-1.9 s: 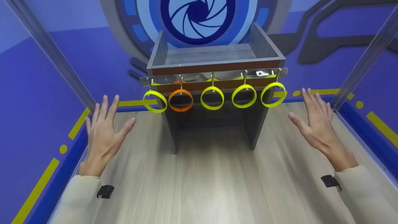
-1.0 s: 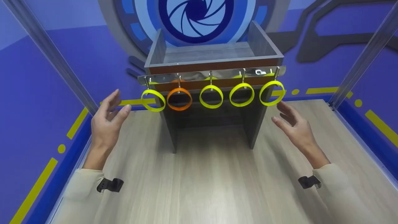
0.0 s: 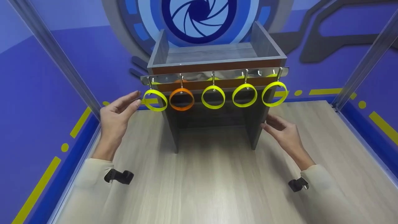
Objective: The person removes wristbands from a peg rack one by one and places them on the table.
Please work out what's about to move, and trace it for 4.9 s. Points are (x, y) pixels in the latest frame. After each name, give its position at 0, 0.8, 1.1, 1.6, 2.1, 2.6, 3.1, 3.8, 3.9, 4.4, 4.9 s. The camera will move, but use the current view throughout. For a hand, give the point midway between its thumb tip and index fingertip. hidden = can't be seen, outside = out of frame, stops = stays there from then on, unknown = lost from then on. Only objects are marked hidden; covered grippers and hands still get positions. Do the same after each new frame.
yellow wristband: (155, 100) (157, 101) (155, 101) (152, 97) (141, 95) (118, 100) (120, 115) (131, 131) (132, 133) (143, 146) (148, 152)
left hand: (142, 100) (149, 104) (147, 103) (142, 99) (130, 99) (109, 105) (112, 120) (125, 136) (127, 137) (138, 148) (142, 153)

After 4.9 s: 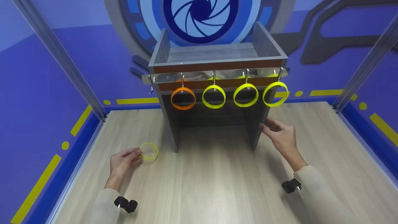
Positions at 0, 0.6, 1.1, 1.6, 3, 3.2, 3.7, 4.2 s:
left hand: (142, 152) (143, 155) (142, 155) (146, 134) (175, 102) (176, 102) (176, 101) (172, 98)

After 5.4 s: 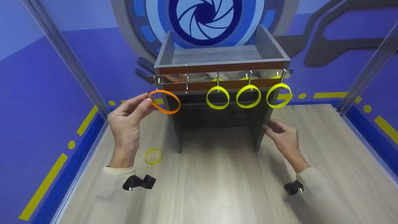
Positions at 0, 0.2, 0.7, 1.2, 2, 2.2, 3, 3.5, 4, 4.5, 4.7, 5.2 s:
orange wristband: (165, 102) (153, 107) (136, 122) (132, 141) (133, 157) stops
left hand: (151, 101) (142, 105) (127, 124) (124, 142) (128, 158) (127, 160) (129, 153) (137, 138) (154, 123) (173, 114) (180, 111) (196, 106)

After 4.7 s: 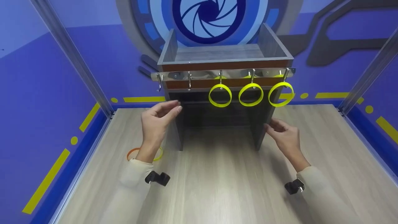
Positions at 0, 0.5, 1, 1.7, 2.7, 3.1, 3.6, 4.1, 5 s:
yellow wristband: (220, 96) (220, 96) (220, 96) (221, 97) (208, 97) (191, 100) (167, 105) (144, 115) (120, 134)
left hand: (182, 108) (199, 104) (209, 103) (212, 101) (198, 100) (181, 104) (158, 110) (137, 120) (115, 139)

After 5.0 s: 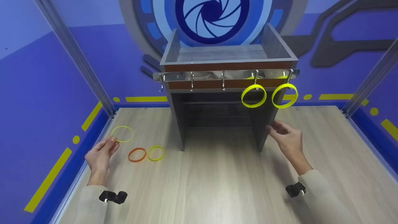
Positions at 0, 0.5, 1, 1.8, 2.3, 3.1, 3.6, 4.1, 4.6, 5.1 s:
yellow wristband: (122, 134) (118, 144) (119, 151) (119, 155) stops
left hand: (116, 139) (113, 149) (115, 156) (115, 157) (127, 140) (162, 121) (188, 117) (209, 112) (228, 109) (240, 106)

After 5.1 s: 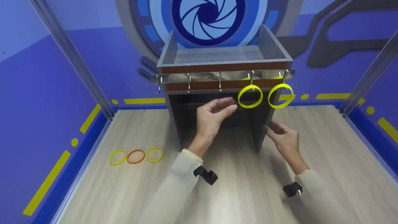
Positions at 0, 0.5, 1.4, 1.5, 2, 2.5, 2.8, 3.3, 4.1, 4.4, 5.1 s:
yellow wristband: (250, 96) (250, 96) (249, 95) (248, 95) (236, 104) (209, 118) (193, 125) (167, 139) (131, 160) (126, 166) (116, 173)
left hand: (237, 107) (241, 104) (240, 101) (239, 101) (226, 110) (200, 123) (185, 130) (161, 144) (125, 164) (119, 170) (110, 179)

